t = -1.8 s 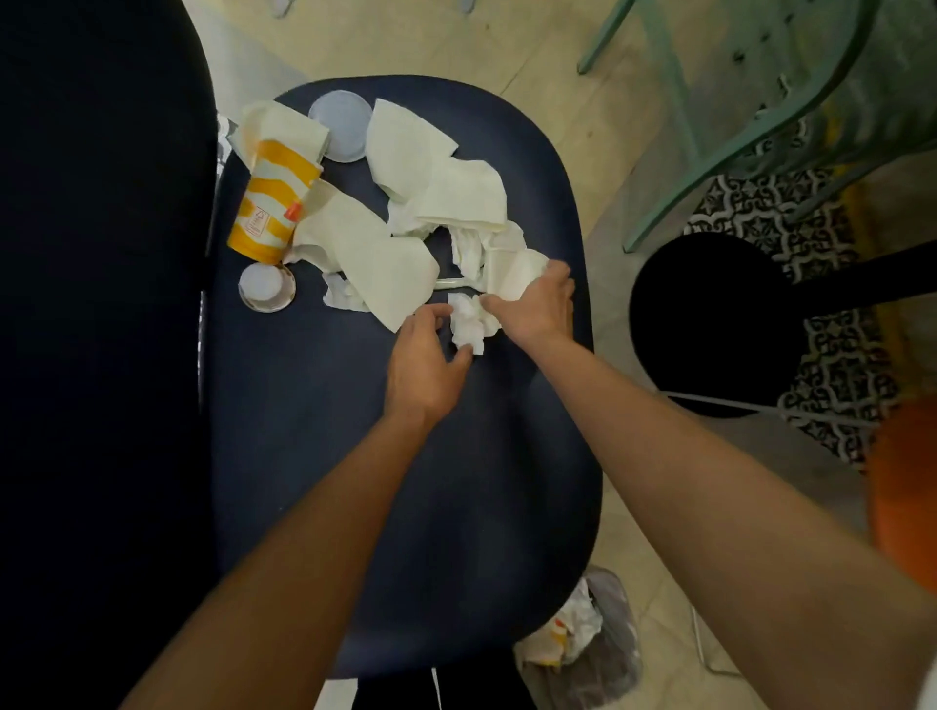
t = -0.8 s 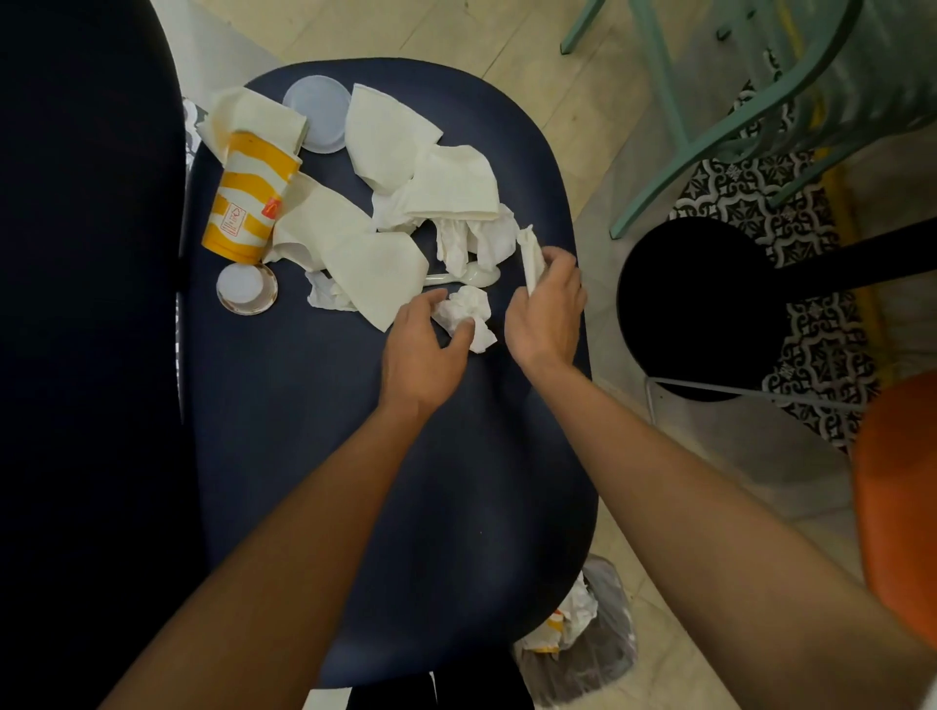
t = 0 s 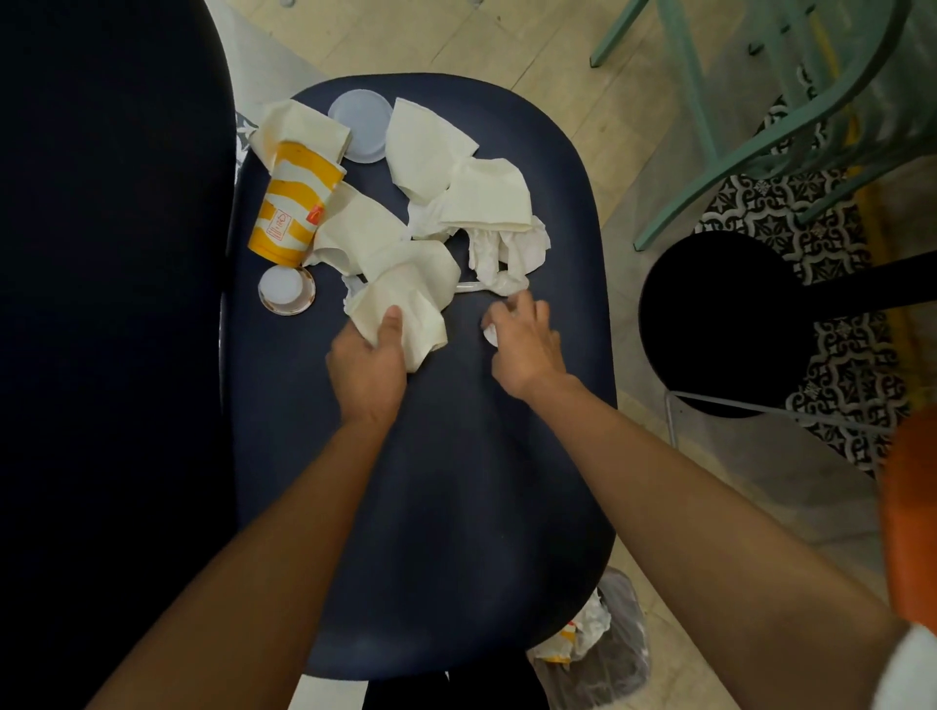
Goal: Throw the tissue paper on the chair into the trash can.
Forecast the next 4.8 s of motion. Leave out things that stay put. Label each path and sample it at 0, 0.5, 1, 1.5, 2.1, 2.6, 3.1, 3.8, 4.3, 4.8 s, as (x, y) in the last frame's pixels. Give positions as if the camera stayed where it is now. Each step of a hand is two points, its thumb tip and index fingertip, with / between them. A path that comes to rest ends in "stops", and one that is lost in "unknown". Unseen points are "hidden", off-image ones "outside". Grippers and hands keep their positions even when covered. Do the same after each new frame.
flattened white paper cup: (401, 313) (377, 317) (349, 337) (355, 360) (401, 450) (445, 568) outside (571, 656) (565, 622) (557, 612)
crumpled white tissue: (490, 334) (435, 269) (449, 283) (463, 297) (521, 409) (577, 534) (709, 670) hidden hidden hidden
flattened white paper cup: (417, 266) (396, 262) (392, 291) (440, 318) (493, 436) (544, 560) (663, 688) (598, 640) (595, 615) (594, 611)
left hand: (389, 304)/(380, 299) (366, 303)/(350, 297) (336, 329)/(325, 314) (338, 351)/(330, 343) (378, 437)/(370, 424) (425, 552)/(416, 530) (544, 694)/(528, 684) (559, 660)/(543, 621) (552, 636)/(530, 589) (569, 683)/(552, 644)
right hand: (504, 354)/(488, 322) (420, 274)/(415, 233) (412, 309)/(406, 243) (444, 296)/(457, 275) (498, 401)/(512, 386) (551, 517)/(565, 501) (688, 650)/(693, 634) (603, 630)/(610, 627) (576, 626)/(597, 596) (599, 667)/(615, 622)

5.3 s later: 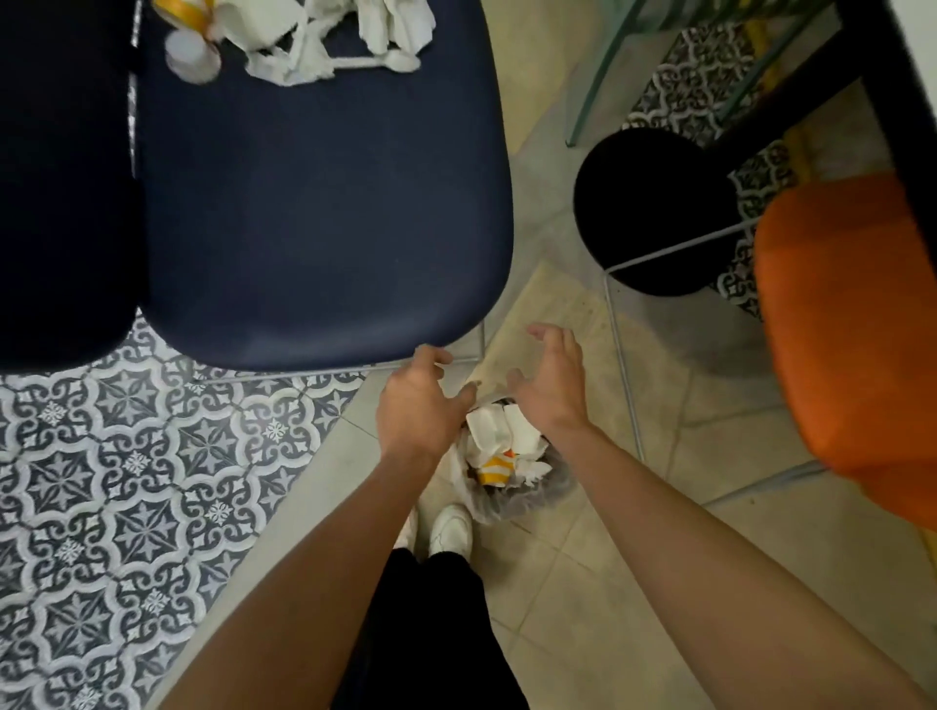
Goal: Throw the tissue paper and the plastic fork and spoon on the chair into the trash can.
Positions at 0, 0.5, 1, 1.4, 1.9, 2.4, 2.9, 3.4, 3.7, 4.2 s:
white plastic spoon: (378, 61) (378, 61) (378, 61) (372, 61) (383, 92) (282, 77) (255, 50) (241, 49) (251, 49) hidden
white plastic fork: (299, 41) (299, 41) (299, 41) (299, 41) (299, 41) (299, 41) (299, 41) (320, 14) (312, 22) outside
twisted white tissue: (288, 63) (288, 63) (288, 63) (288, 63) (288, 63) (288, 63) (299, 67) (307, 103) (316, 106) (317, 119)
left hand: (473, 380)/(446, 356) (359, 209)/(329, 190) (309, 113)/(277, 90) (293, 76)/(263, 58) (295, 73)/(274, 64) (261, 13)/(299, 21) (251, 42)/(270, 40) (231, 45)/(252, 45) (239, 46)/(259, 46) (281, 10)/(313, 42)
right hand: (511, 371)/(529, 327) (408, 221)/(425, 181) (347, 124)/(362, 89) (345, 83)/(341, 47) (357, 73)/(344, 57) (280, 45)/(272, 47) (292, 34)/(256, 17) (317, 73)/(305, 54) (322, 69)/(309, 66) (301, 59)/(279, 33)

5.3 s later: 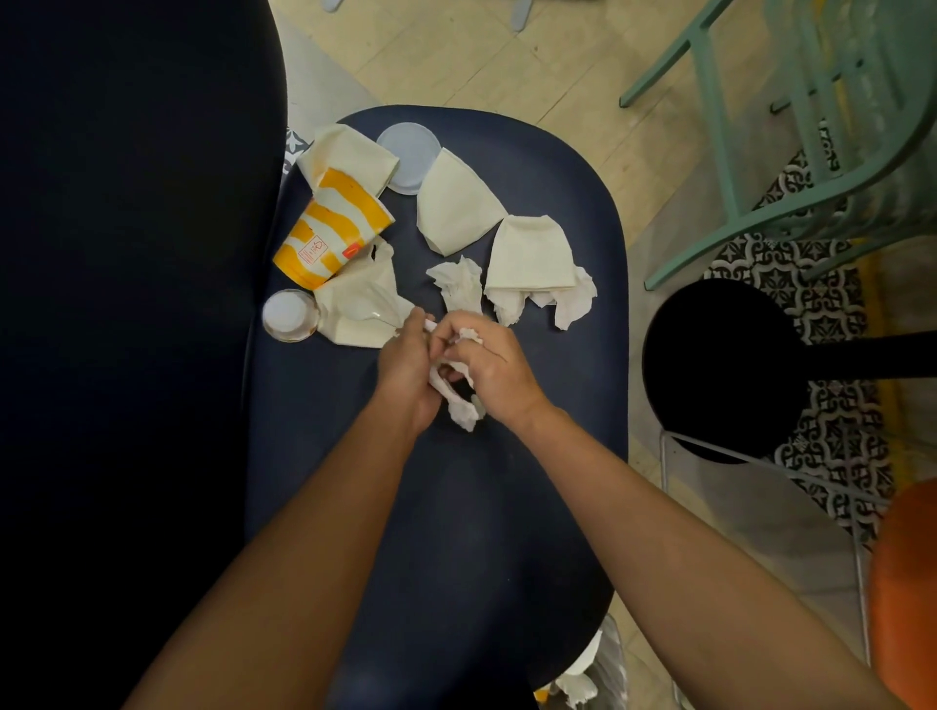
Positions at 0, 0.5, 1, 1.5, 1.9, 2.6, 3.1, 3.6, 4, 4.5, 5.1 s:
white plastic spoon: (382, 305) (400, 288) (408, 259) (419, 272) (406, 253) (420, 260) (443, 263) (443, 270) (440, 280) (436, 296) (448, 451)
white plastic fork: (408, 312) (430, 292) (432, 275) (442, 291) (425, 277) (438, 278) (458, 279) (458, 286) (456, 292) (453, 306) (467, 464)
twisted white tissue: (458, 395) (458, 414) (448, 392) (452, 388) (438, 342) (437, 346) (453, 341) (453, 347) (452, 353) (447, 368) (449, 506)
crumpled white tissue: (507, 305) (507, 305) (507, 305) (507, 305) hidden hidden (508, 314) (500, 321) (497, 323) (503, 349) (517, 543)
crumpled white tissue: (458, 284) (458, 284) (458, 284) (458, 284) (445, 274) (486, 246) hidden hidden hidden hidden hidden
flattened white paper cup: (530, 253) (530, 253) (530, 253) (530, 253) (530, 253) (553, 246) (517, 260) (501, 270) (501, 273) (502, 296) (523, 488)
crumpled white tissue: (571, 299) (571, 299) (571, 299) (571, 299) (571, 299) (571, 299) (554, 319) (538, 340) (524, 340) (536, 370) (552, 581)
left hand: (429, 310)/(450, 325) (454, 299)/(468, 319) (465, 306)/(458, 307) (447, 342)/(451, 329) (419, 322)/(418, 312) (426, 312)/(420, 311) (446, 314)/(436, 311) (446, 316)/(436, 317) (446, 328)/(433, 326) (438, 342)/(432, 336) (442, 507)/(440, 503)
right hand: (448, 353)/(434, 358) (443, 291)/(435, 308) (468, 344)/(433, 398) (456, 346)/(443, 323) (458, 293)/(437, 252) (497, 267)/(470, 241) (501, 266)/(554, 250) (485, 289)/(522, 276) (488, 301)/(509, 291) (496, 321)/(513, 319) (508, 500)/(524, 483)

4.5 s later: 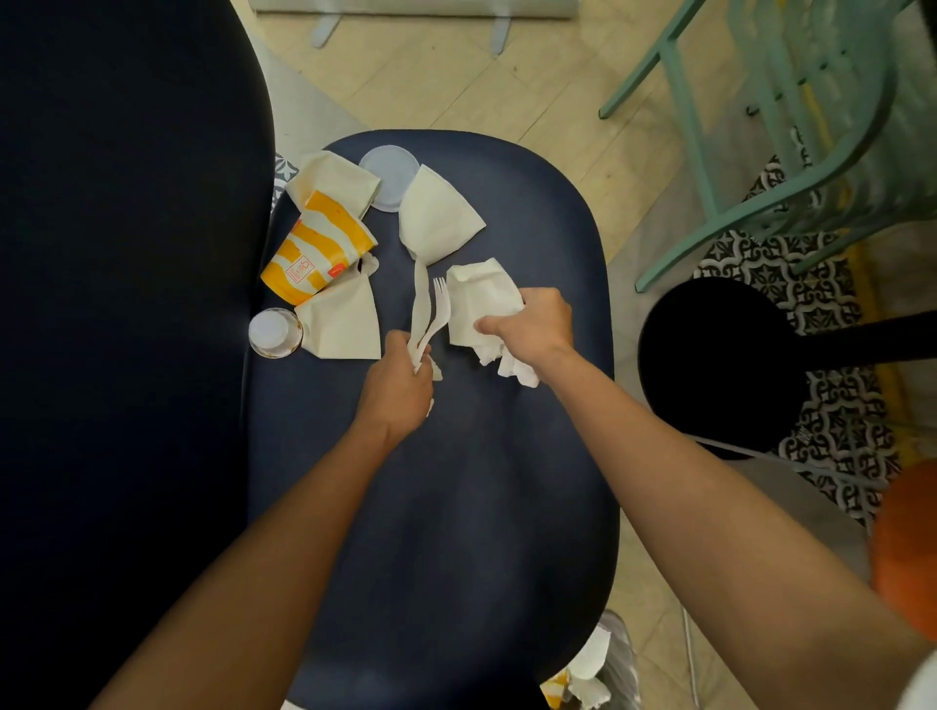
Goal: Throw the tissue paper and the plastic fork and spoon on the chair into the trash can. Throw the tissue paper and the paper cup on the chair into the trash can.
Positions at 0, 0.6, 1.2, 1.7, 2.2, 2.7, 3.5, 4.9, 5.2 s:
white plastic spoon: (420, 305) (436, 449) (566, 665) (592, 693) (553, 640) (554, 631) hidden hidden hidden
white plastic fork: (438, 313) (455, 463) (584, 683) (604, 701) (562, 644) (566, 645) hidden hidden hidden
twisted white tissue: (436, 373) (443, 527) outside hidden hidden hidden hidden hidden hidden
crumpled white tissue: (486, 351) (506, 539) outside hidden hidden hidden hidden hidden hidden
flattened white paper cup: (482, 300) (508, 482) outside outside (587, 656) (586, 644) outside hidden hidden
crumpled white tissue: (518, 369) (541, 570) outside outside hidden hidden hidden hidden hidden
left hand: (424, 348)/(419, 343) (433, 504)/(431, 500) outside outside (566, 681)/(548, 658) (576, 687)/(547, 653) outside (364, 382)/(316, 338) (338, 357)/(292, 319)
right hand: (479, 325)/(496, 322) (496, 495)/(511, 478) outside/(645, 704) outside (589, 661)/(601, 656) (575, 666)/(607, 634) outside/(629, 692) (417, 394)/(432, 347) (358, 361)/(366, 291)

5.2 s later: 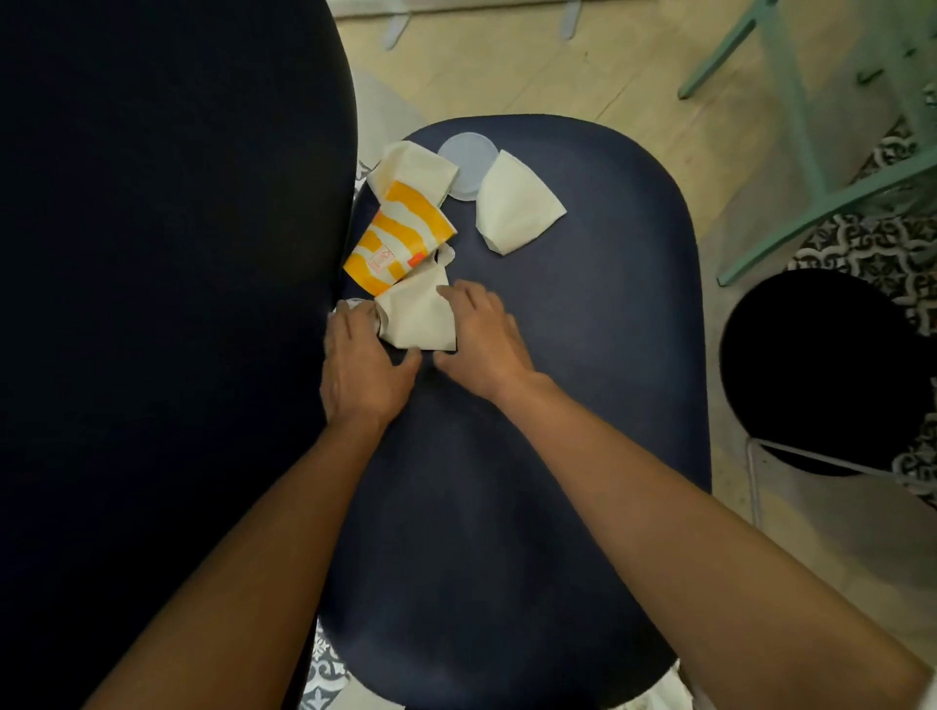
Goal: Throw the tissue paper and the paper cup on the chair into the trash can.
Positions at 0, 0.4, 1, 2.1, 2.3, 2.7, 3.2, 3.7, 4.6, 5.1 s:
flattened white paper cup: (417, 312) (405, 316) (445, 327) (490, 241) (487, 244) (483, 246) (513, 271) (526, 410) outside outside
flattened white paper cup: (515, 202) (515, 202) (515, 202) (514, 191) (521, 197) (515, 206) (553, 236) (573, 374) outside outside
yellow striped paper cup: (398, 239) (398, 239) (398, 239) (433, 251) (434, 256) (433, 273) (426, 305) (437, 415) outside outside
small plastic sauce cup: (356, 310) (355, 311) (402, 356) hidden hidden (403, 339) (405, 372) (458, 495) outside outside
left hand: (415, 347)/(371, 309) (392, 340)/(364, 291) (422, 366)/(371, 330) (440, 264)/(387, 235) (445, 270)/(385, 243) (435, 265)/(404, 269) (408, 271)/(385, 275) (411, 377)/(390, 393) outside outside
right hand: (434, 351)/(443, 281) (408, 347)/(403, 262) (423, 361)/(461, 296) (468, 227)/(534, 194) (477, 231)/(546, 198) (483, 238)/(514, 220) (515, 263)/(555, 258) (535, 408)/(572, 402) outside outside

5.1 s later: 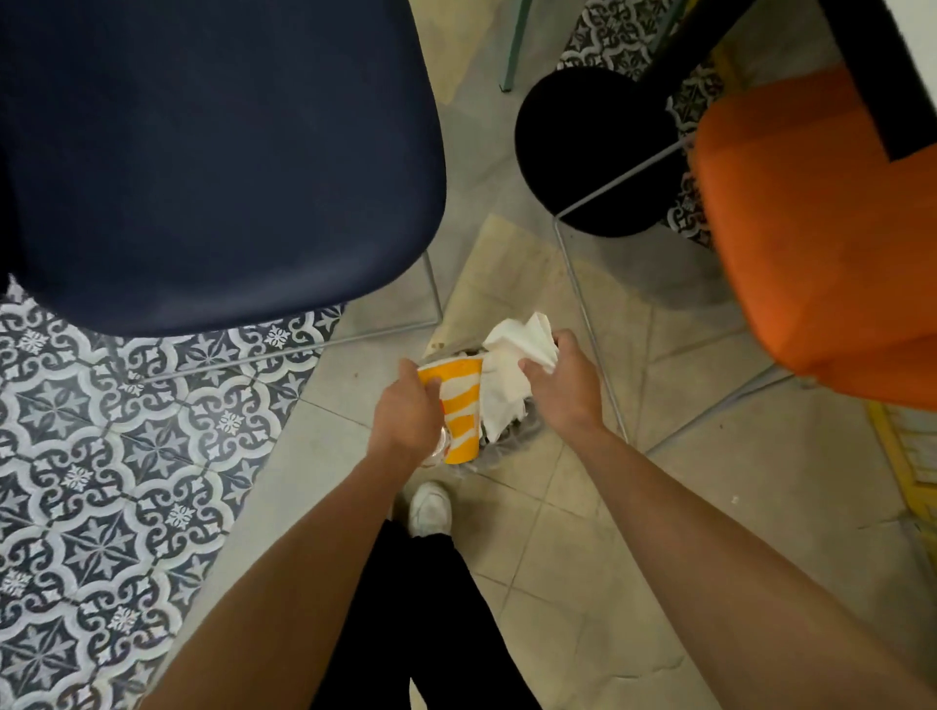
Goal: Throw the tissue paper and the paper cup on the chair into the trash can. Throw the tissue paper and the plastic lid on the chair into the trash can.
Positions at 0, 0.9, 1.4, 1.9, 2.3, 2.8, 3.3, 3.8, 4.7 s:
flattened white paper cup: (505, 359) (483, 378) (480, 380) (485, 389) (485, 389) (485, 389) (485, 389) hidden hidden
flattened white paper cup: (539, 338) (503, 372) (498, 380) hidden hidden hidden hidden hidden hidden
yellow striped paper cup: (455, 405) (455, 379) (456, 384) (454, 392) (454, 392) (454, 392) (454, 392) hidden hidden
small plastic sauce cup: (438, 445) hidden hidden hidden (443, 420) (443, 420) (443, 420) hidden hidden
left hand: (429, 372)/(416, 376) (448, 376)/(431, 371) (461, 393)/(431, 371) (449, 381)/(427, 359) (394, 286)/(360, 260) (177, 80)/(129, 51) outside outside outside
right hand: (521, 358)/(540, 344) (468, 400)/(497, 378) (472, 420)/(504, 380) (464, 398)/(486, 351) (433, 304)/(453, 247) (272, 108)/(296, 44) outside outside outside

